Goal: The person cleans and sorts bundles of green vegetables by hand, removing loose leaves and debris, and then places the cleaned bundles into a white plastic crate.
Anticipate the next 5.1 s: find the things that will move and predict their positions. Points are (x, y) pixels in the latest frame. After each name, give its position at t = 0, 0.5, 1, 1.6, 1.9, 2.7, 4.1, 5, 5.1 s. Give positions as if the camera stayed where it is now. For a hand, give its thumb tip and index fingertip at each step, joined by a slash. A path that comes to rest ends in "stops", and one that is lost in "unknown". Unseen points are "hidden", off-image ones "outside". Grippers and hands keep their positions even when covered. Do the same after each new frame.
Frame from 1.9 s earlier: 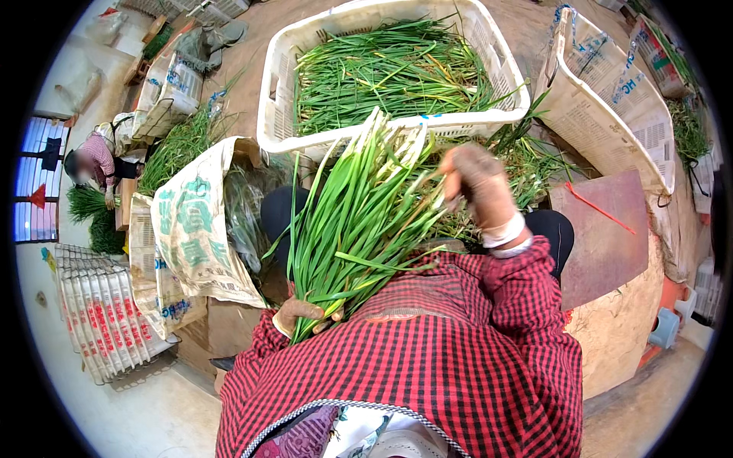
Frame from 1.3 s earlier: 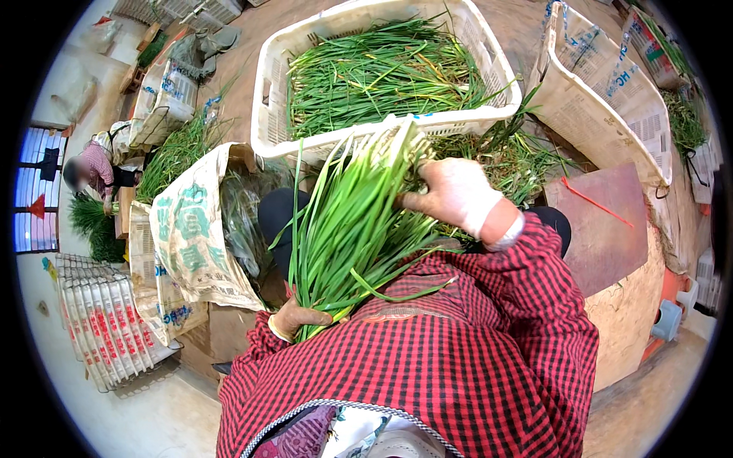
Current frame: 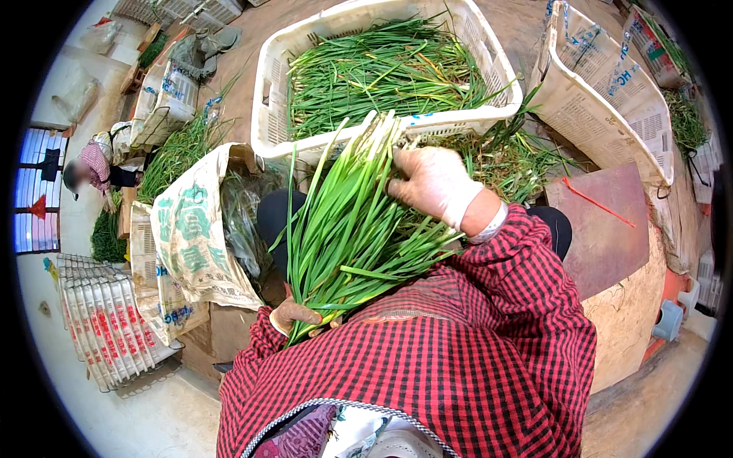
left hand: (315, 320)/(340, 290) (318, 326)/(336, 282) (309, 322)/(334, 292) (308, 328)/(332, 297) (312, 330)/(332, 297) (333, 315)/(345, 282) (308, 313)/(338, 292) (304, 331)/(315, 311) (305, 322)/(320, 303)
right hand: (385, 186)/(394, 159) (569, 109)/(554, 109) (401, 195)/(403, 176) (381, 211)/(383, 196) (387, 218)/(383, 207) (400, 194)/(389, 195) (366, 183)/(365, 194) (411, 143)/(408, 161) (446, 119)/(439, 137)

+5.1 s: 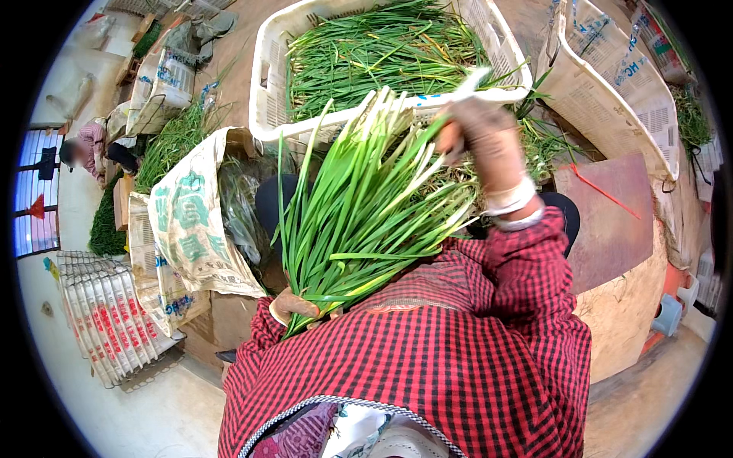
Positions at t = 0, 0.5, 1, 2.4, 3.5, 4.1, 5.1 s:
bunch of green garlic chives: (355, 212) (350, 208) (345, 208) (326, 203) (305, 165) (488, 107) (526, 136)
left hand: (307, 312)/(322, 292) (307, 307)/(337, 284) (311, 305)/(341, 278) (291, 292)/(314, 293) (291, 282)/(307, 241) (474, 240)/(471, 161) (442, 264)/(444, 253)
right hand: (454, 101)/(446, 119) (464, 146)/(465, 134) (394, 167)/(397, 177) (412, 186)/(412, 202) (391, 223)/(346, 209) (483, 156)/(460, 134) (540, 194)/(514, 154)

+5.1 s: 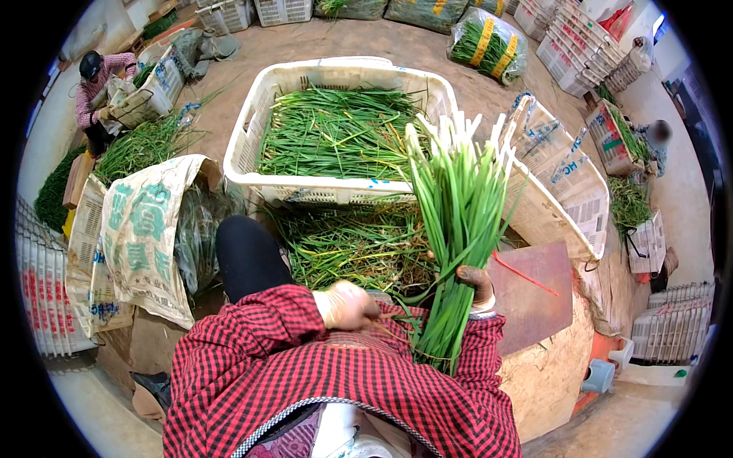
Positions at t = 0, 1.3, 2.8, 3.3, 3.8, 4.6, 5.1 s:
bunch of green garlic chives: (458, 223) (443, 234) (451, 242) (444, 247) (453, 251) (401, 247) (362, 255)
left hand: (370, 324)/(372, 315) (401, 195)/(407, 197) (390, 205)/(396, 190) (378, 223)/(382, 216) (254, 148)/(257, 143) (335, 223)/(385, 184) (320, 194)/(369, 198)
right hand: (463, 270)/(446, 237) (450, 304)/(425, 274) (462, 319)/(440, 283) (458, 323)/(438, 292) (451, 321)/(437, 295) (400, 327)/(394, 304) (374, 330)/(379, 295)

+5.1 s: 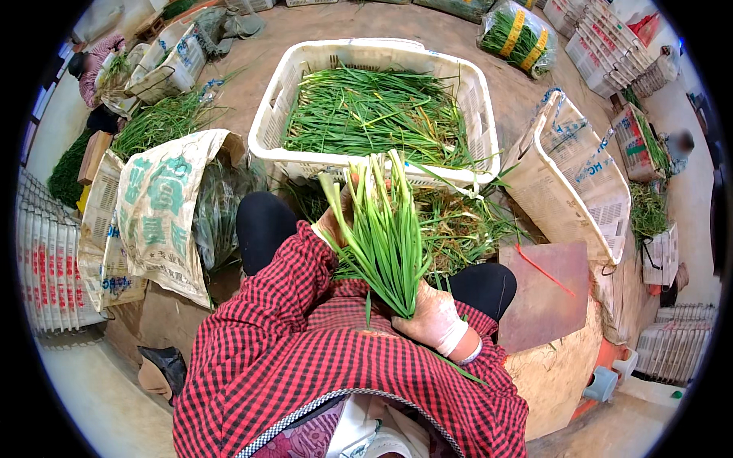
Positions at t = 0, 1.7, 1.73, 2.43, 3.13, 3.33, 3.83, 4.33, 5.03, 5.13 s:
bunch of green garlic chives: (387, 238) (407, 250) (406, 251) (417, 250) stops
left hand: (348, 173)/(397, 180) (392, 228)/(384, 201) (392, 228)/(386, 202) (302, 168)/(298, 159) (399, 241)/(388, 219) (400, 240)/(389, 228) (306, 183)/(304, 168) (381, 229)/(376, 213) (381, 203)/(381, 184) (376, 207)/(376, 190)
right hand: (393, 315)/(401, 280) (416, 310)/(429, 269) (415, 310)/(429, 269) (425, 308)/(439, 273) (422, 306)/(426, 274) (420, 304)/(429, 273) (429, 310)/(445, 271) (431, 306)/(446, 266) stops

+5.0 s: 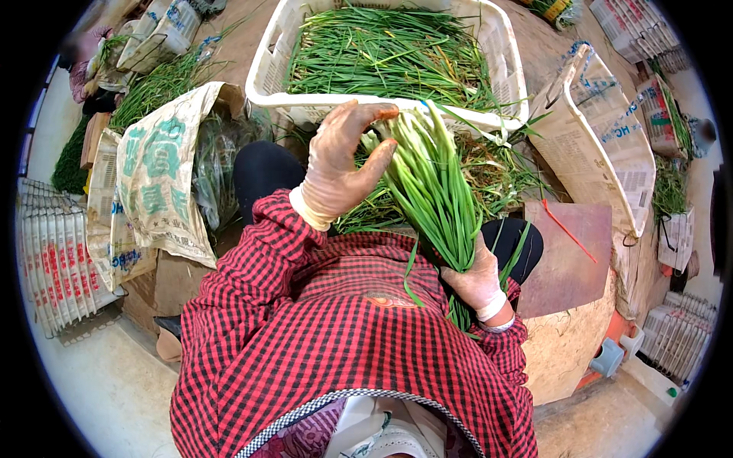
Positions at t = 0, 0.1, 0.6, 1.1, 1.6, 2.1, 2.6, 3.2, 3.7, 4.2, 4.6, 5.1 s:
bunch of green garlic chives: (435, 200) (441, 200) (444, 196) (449, 194) (440, 197) (432, 204) (432, 203) (426, 210) (447, 207) (474, 204) (451, 201) (449, 198)
left hand: (395, 148)/(396, 126) (390, 153)/(390, 133) (401, 163)/(396, 132) (397, 165)/(398, 142) (391, 174)/(392, 159) (387, 196)/(384, 186) (402, 207)/(392, 193) (398, 211)/(393, 201) (292, 142)/(284, 141) (243, 125)/(240, 123) (411, 173)/(413, 147) (367, 120)/(361, 111)
right hand: (445, 263)/(465, 217) (446, 263)/(466, 217) (450, 262)/(465, 219) (453, 259)/(468, 217) (449, 262)/(464, 218) (446, 262)/(461, 218) (444, 262)/(462, 217) (445, 269)/(460, 222) (462, 269)/(482, 224) (477, 268)/(502, 225) (461, 265)/(480, 221) (460, 263)/(479, 221)

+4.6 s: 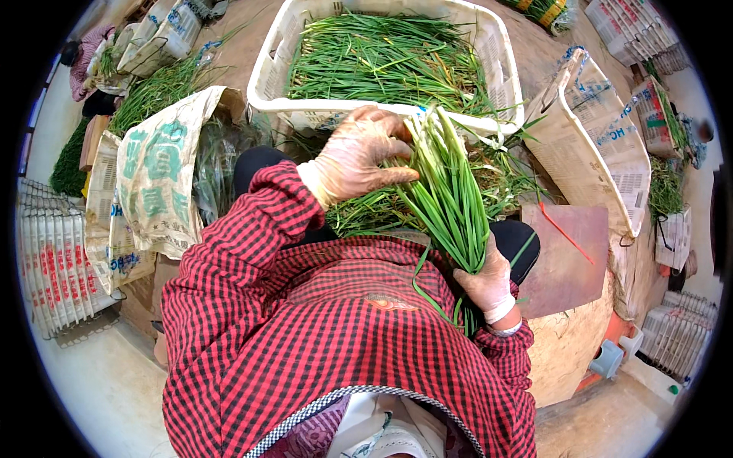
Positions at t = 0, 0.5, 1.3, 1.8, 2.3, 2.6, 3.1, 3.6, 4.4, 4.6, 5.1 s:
bunch of green garlic chives: (449, 204) (447, 201) (449, 206) (446, 207) (468, 198) (418, 207) (406, 209) (420, 219) (417, 210) (416, 186) (406, 172)
left hand: (410, 176)/(411, 151) (366, 125)/(360, 116) (425, 166)/(421, 174) (434, 186)/(430, 187) (402, 193)/(425, 186) (367, 133)/(420, 116) (369, 151)/(413, 110) (401, 130)/(406, 113) (394, 118)/(407, 102) (385, 78)/(400, 63) (392, 31)/(409, 18)
right hand: (460, 267)/(478, 224) (459, 265)/(477, 223) (450, 266)/(455, 232) (451, 268)/(453, 237) (468, 266)/(463, 234) (425, 287)/(424, 245) (424, 251)/(438, 209) (451, 196)/(464, 164) (441, 158)/(444, 149) (439, 139)/(439, 113) (430, 78)/(433, 66)

